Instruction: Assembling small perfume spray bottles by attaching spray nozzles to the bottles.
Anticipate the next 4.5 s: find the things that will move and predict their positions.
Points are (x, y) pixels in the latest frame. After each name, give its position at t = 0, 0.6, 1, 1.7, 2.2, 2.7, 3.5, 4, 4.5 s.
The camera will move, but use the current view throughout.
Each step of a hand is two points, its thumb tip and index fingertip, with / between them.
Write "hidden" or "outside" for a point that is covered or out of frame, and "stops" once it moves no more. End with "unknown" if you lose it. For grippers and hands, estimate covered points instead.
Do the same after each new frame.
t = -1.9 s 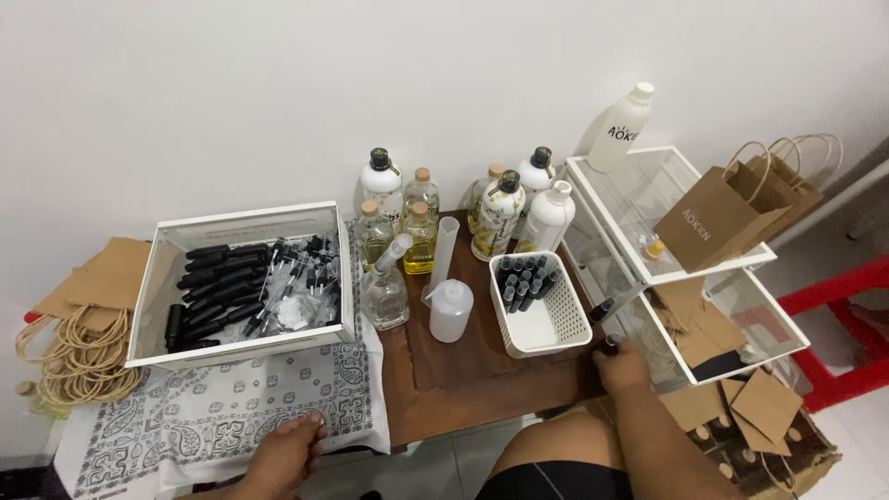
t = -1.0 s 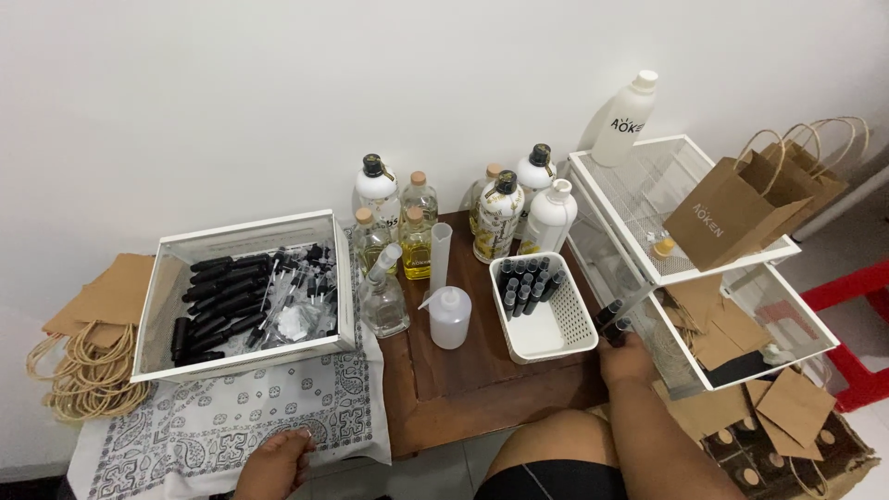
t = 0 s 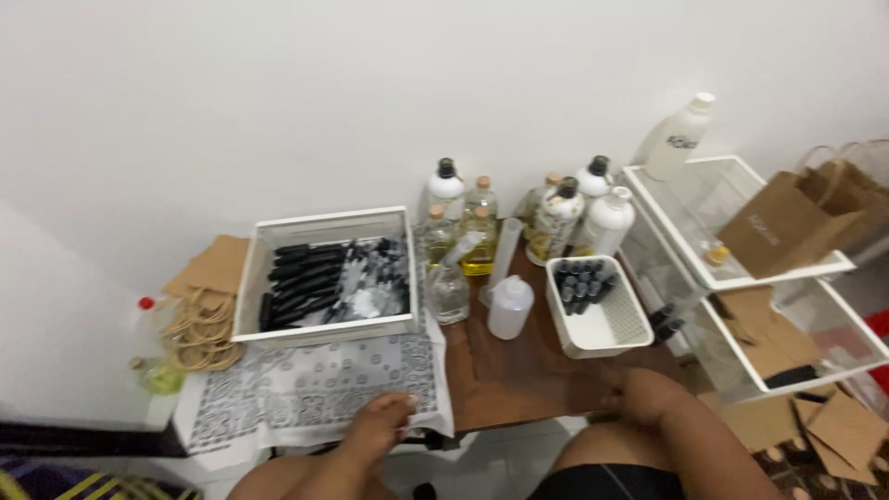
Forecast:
tiny crumpled paper scrap: hidden (426, 428) (420, 413) (416, 414) (438, 397) hidden hidden hidden hidden
left hand: (415, 399)/(415, 402) (430, 426)/(433, 431) (418, 417)/(429, 416) (420, 407)/(419, 413) (420, 401)/(434, 411) (396, 388)/(410, 393) (390, 387)/(405, 389) (384, 385)/(398, 389) (383, 391)/(390, 392)
right hand: (599, 406)/(603, 394) (428, 439)/(415, 431) (423, 417)/(426, 411) (420, 420)/(409, 414) (448, 398)/(435, 393) (709, 224)/(711, 240) (731, 228)/(733, 241) (596, 299)/(594, 290) (594, 298)/(597, 287)

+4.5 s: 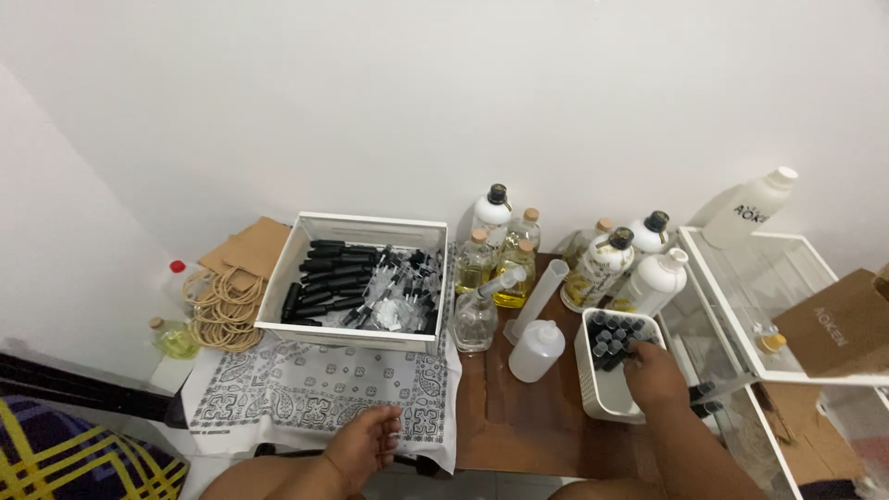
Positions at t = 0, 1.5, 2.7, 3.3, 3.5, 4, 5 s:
black spray bottle with clear cap: (621, 354) (593, 365) (362, 369) (366, 374) stops
left hand: (392, 409)/(398, 411) (460, 425)/(458, 414) (367, 366)/(373, 368) (372, 372)/(376, 374) (373, 372)/(376, 374) (372, 371)/(376, 373) (381, 361)/(378, 366)
right hand: (626, 359)/(630, 347) (593, 374)/(597, 353) (392, 327)/(395, 331) (409, 319)/(408, 317) (405, 328)/(410, 322) (410, 318)/(411, 323) (436, 334)/(435, 327)

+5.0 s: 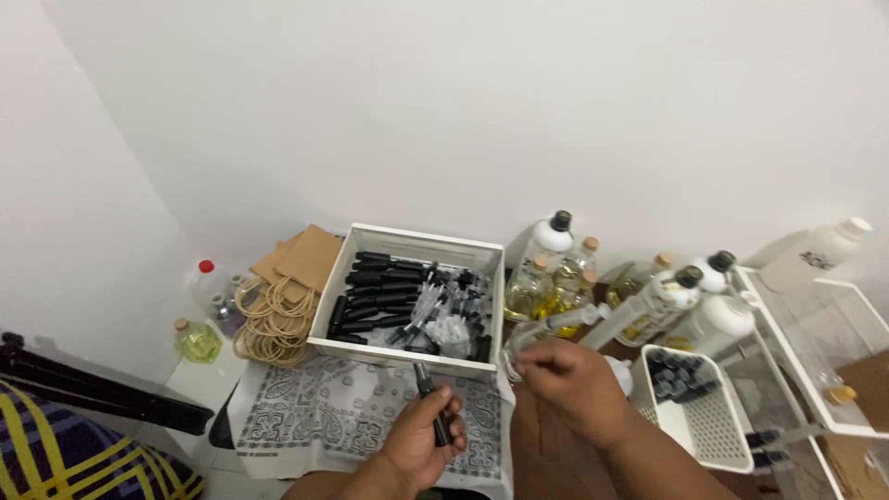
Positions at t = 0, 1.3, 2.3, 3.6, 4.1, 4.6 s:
black spray bottle with clear cap: (432, 404) outside outside outside stops
small AOKEN label sticker: (513, 361) outside outside outside outside outside
left hand: (449, 389)/(445, 395) outside outside outside outside outside
right hand: (521, 368)/(519, 360) outside outside outside outside outside

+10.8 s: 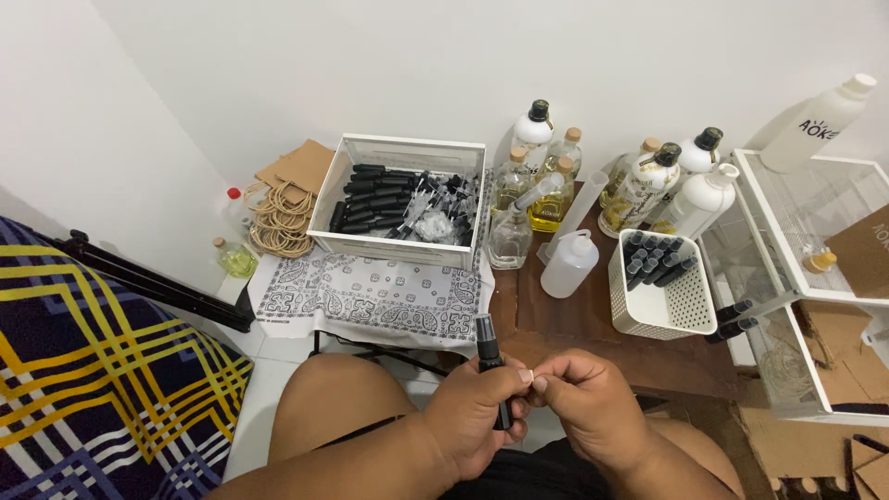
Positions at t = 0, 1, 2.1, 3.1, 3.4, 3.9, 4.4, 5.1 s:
small AOKEN label sticker: (531, 375) (532, 367) (540, 377) (535, 366) (547, 355) (550, 352) (555, 346) (556, 341)
small white sticker backing paper: hidden hidden hidden (516, 362) (521, 368) (525, 369) stops
left hand: (531, 378)/(519, 378) (532, 371)/(518, 369) (542, 373)/(532, 383) (516, 354)/(504, 354) (522, 360)/(514, 365) (525, 368)/(527, 371) (534, 385)/(528, 379) (531, 370)/(532, 369)
right hand: (533, 380)/(530, 384) (534, 373)/(532, 368) (538, 380)/(545, 388) (544, 369)/(554, 376) (542, 384)/(563, 361) (532, 371)/(564, 356) (534, 386)/(570, 355) (534, 380)/(574, 352)

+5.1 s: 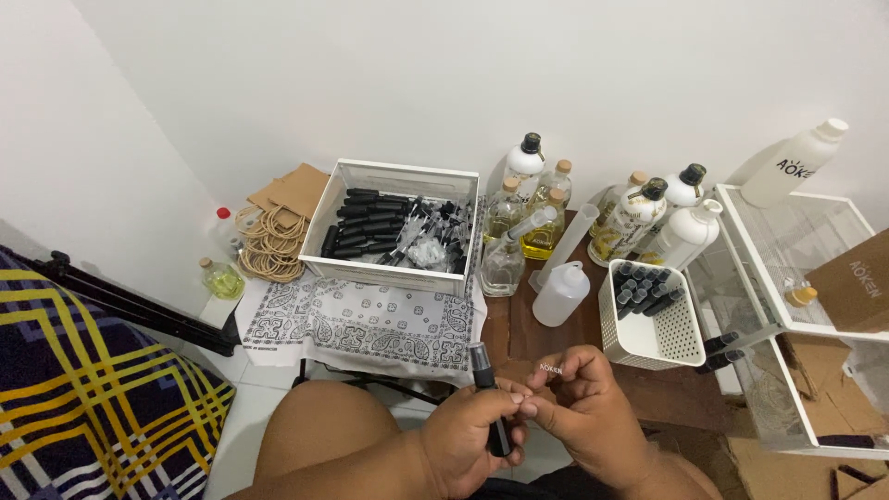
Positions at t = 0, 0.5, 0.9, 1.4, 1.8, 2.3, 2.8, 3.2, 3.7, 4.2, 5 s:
black spray bottle with clear cap: (489, 399) (488, 394) (483, 389) (488, 392) (486, 393) (494, 397) (503, 387) (508, 372) (500, 358) stops
small AOKEN label sticker: (550, 368) (553, 364) (552, 365) (548, 365) (547, 368) (552, 366) (571, 351) (693, 302) hidden hidden (562, 357)
small white sticker backing paper: (521, 400) (524, 406) (515, 391) (516, 397) (516, 393) (521, 396) (537, 382) (653, 314) hidden hidden hidden
left hand: (525, 397)/(527, 396) (525, 401)/(518, 400) (516, 393)/(507, 385) (516, 404)/(509, 394) (517, 397)/(511, 391) (524, 392)/(516, 403) (535, 383)/(527, 393) (541, 374)/(523, 375) (531, 355)/(513, 357) (525, 348)/(507, 356) (487, 349)/(499, 337)
right hand: (529, 408)/(568, 379) (529, 410)/(569, 376) (528, 406)/(566, 378) (525, 412)/(561, 379) (525, 413)/(559, 382) (529, 397)/(566, 377) (540, 383)/(581, 358) (663, 321)/(701, 307) (854, 265)/(887, 264) (838, 251)/(876, 259) (577, 353)/(579, 363)

